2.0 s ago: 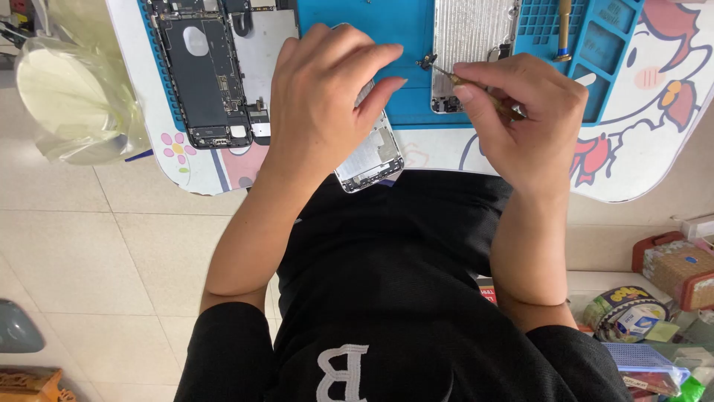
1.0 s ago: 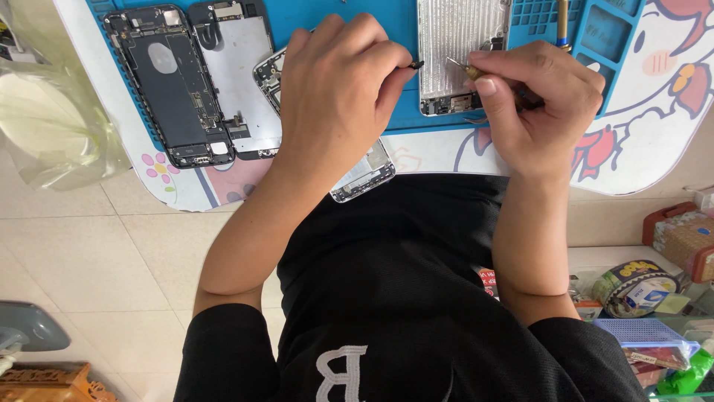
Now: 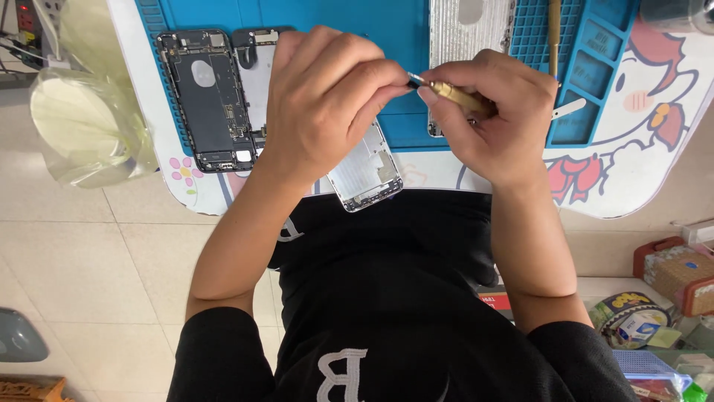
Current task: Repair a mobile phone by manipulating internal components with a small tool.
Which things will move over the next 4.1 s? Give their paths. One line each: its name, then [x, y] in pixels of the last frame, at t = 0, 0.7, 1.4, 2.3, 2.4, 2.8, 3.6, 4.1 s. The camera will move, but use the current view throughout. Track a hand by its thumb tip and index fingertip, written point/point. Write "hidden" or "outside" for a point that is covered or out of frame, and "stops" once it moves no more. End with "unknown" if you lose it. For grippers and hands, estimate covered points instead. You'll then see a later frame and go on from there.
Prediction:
gold precision screwdriver: [457, 96] [438, 61] [438, 56] [422, 53] [424, 41] [433, 36] [463, 26] [462, 30]
small black phone component: [412, 82] [398, 68] [391, 63] [335, 49] [333, 51] [329, 49] [342, 35] [352, 29]
left hand: [401, 91]/[390, 83] [394, 81]/[379, 72] [392, 78]/[377, 63] [336, 56]/[325, 56] [335, 59]/[326, 56] [337, 53]/[326, 55] [342, 45]/[336, 29] [344, 33]/[346, 21]
right hand: [427, 88]/[437, 83] [415, 61]/[421, 53] [413, 60]/[418, 55] [398, 81]/[418, 50] [395, 77]/[411, 36] [411, 56]/[429, 44] [444, 31]/[447, 21] [436, 33]/[450, 26]

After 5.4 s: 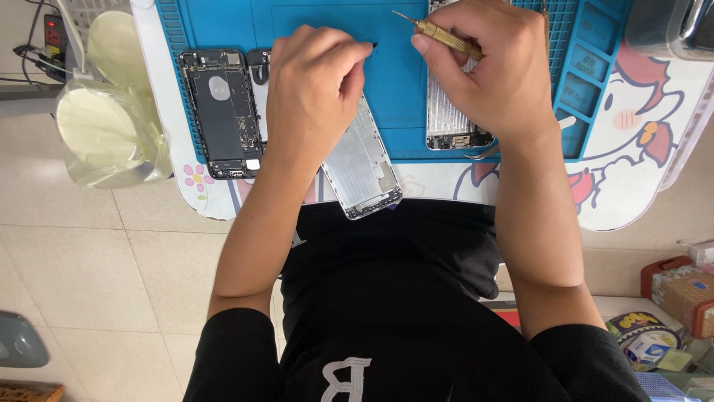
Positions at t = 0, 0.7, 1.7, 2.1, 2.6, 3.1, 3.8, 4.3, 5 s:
gold precision screwdriver: [448, 38] [452, 34] [384, 120] [404, 163] [437, 185] [372, 160] [339, 140] [334, 140] [343, 147]
silver phone back housing: [357, 154] [357, 154] [358, 159] [356, 163] [368, 176] [360, 147] [350, 126] stops
thin black flex connector: hidden hidden [349, 110] [335, 122] [348, 132] [337, 114] [325, 118] stops
left hand: [359, 59]/[368, 51] [337, 79]/[340, 61] [341, 167]/[333, 163] [337, 179]/[342, 172] [311, 134]/[370, 120] [303, 114]/[357, 106] [281, 119]/[335, 114] stops
right hand: [424, 38]/[437, 33] [436, 38]/[442, 33] [367, 130]/[380, 118] [380, 166]/[404, 175] [415, 190]/[429, 193] [369, 169]/[373, 142] [340, 150]/[344, 129] [338, 148]/[341, 129] [341, 152]/[347, 137]

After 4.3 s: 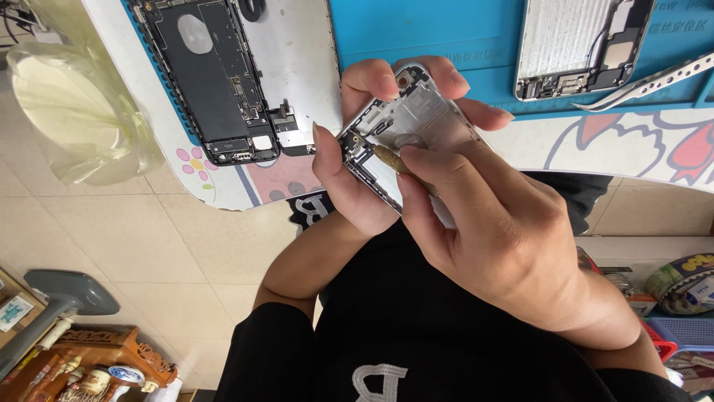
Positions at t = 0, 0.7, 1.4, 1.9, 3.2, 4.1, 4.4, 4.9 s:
gold precision screwdriver: [402, 168] [414, 173] [421, 181] [421, 182] [405, 182] [397, 174] [395, 179] [405, 191]
thin black flex connector: [380, 126] [379, 130] [379, 133] [379, 133] [366, 135] stops
left hand: [306, 128]/[394, 109] [312, 128]/[395, 111] [313, 130]/[398, 116] [311, 128]/[395, 116] [302, 147]/[382, 116] [302, 135]/[382, 112] [301, 148]/[380, 117] [299, 148]/[383, 118]
right hand: [405, 176]/[415, 153] [409, 178]/[421, 160] [410, 179]/[422, 162] [408, 178]/[421, 163] [393, 185]/[395, 163] [392, 174]/[399, 164] [378, 182]/[392, 165] [373, 178]/[387, 155]

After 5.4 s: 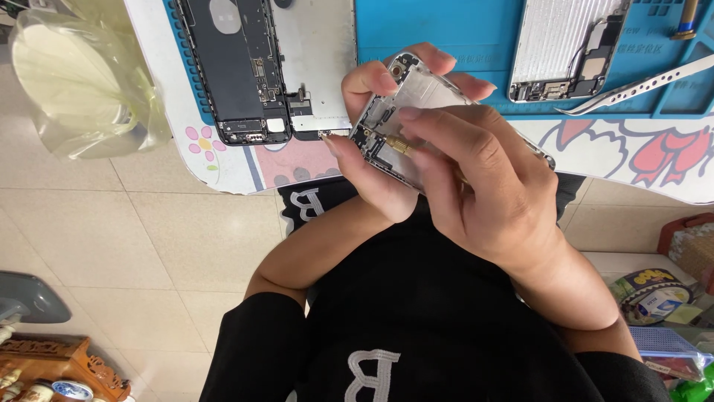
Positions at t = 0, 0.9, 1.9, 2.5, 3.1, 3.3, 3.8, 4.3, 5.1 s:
gold precision screwdriver: [424, 160] [427, 154] [429, 157] [433, 155] [444, 160] [453, 157] [551, 128] [462, 70] [439, 59]
silver phone back housing: [435, 106] [419, 102] [424, 109] [414, 121] [413, 124] [420, 128] [430, 149] [360, 168] [362, 181]
left hand: [321, 136]/[401, 105] [322, 131]/[396, 104] [322, 137]/[402, 103] [322, 137]/[396, 107] [322, 142]/[399, 103] [328, 146]/[402, 110] [310, 146]/[386, 109] [231, 195]/[290, 129] [249, 210]/[310, 140]
right hand: [419, 140]/[423, 117] [408, 146]/[411, 118] [407, 137]/[413, 107] [392, 147]/[434, 89] [401, 151]/[453, 96] [412, 150]/[470, 94] [501, 140]/[568, 93] [452, 56]/[446, 31] [422, 64]/[391, 8]

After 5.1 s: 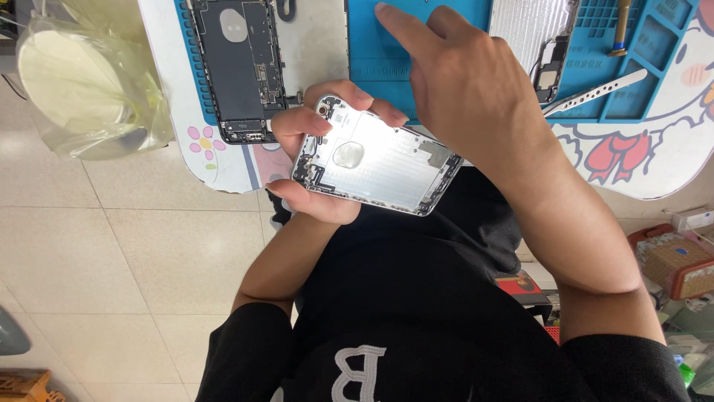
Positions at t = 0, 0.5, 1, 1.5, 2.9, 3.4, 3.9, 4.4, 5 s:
gold precision screwdriver: [442, 50] [431, 44] [372, 164] [374, 155] [496, 48] [468, 148] [452, 115] stops
silver phone back housing: [375, 159] [373, 155] [366, 175] [371, 173] [374, 166] [434, 152] stops
left hand: [269, 186]/[327, 121] [266, 183]/[324, 119] [270, 184]/[320, 59] [282, 171]/[342, 64] [272, 148]/[349, 63] [370, 63]/[473, 70] [386, 62]/[477, 97] [390, 61]/[482, 93] [389, 53]/[481, 92]
right hand: [421, 63]/[397, 12] [427, 55]/[426, 2] [366, 150]/[347, 132] [374, 137]/[374, 130] [488, 62]/[505, 55] [464, 153]/[484, 137] [461, 131]/[463, 114] [456, 128]/[459, 111] [453, 125]/[459, 108]

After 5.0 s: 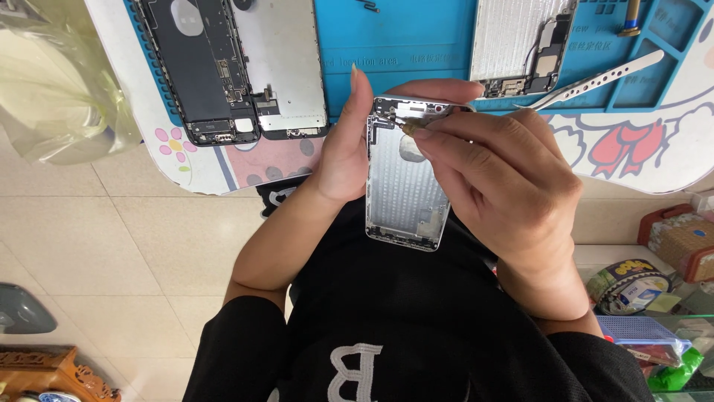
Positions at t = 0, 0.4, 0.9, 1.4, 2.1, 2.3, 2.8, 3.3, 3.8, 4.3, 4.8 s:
gold precision screwdriver: [417, 132] [419, 136] [408, 126] [408, 128] [409, 121] [416, 125] [404, 122] [435, 125] [436, 123] [420, 120] [440, 126]
left hand: [348, 66]/[460, 102] [344, 67]/[450, 93] [344, 64]/[448, 92] [336, 62]/[435, 94] [340, 68]/[446, 88] [338, 66]/[447, 83] [352, 67]/[445, 89] [354, 69]/[443, 82] [343, 61]/[446, 85] [348, 60]/[452, 68] [349, 65]/[447, 75]
right hand: [426, 142]/[428, 129] [412, 155]/[421, 114] [409, 132]/[427, 121] [400, 146]/[416, 114] [407, 138]/[421, 108] [396, 157]/[412, 103] [428, 121]/[421, 113] [411, 145]/[423, 84] [418, 144]/[424, 95] [428, 114]/[429, 104] [416, 130]/[424, 91]

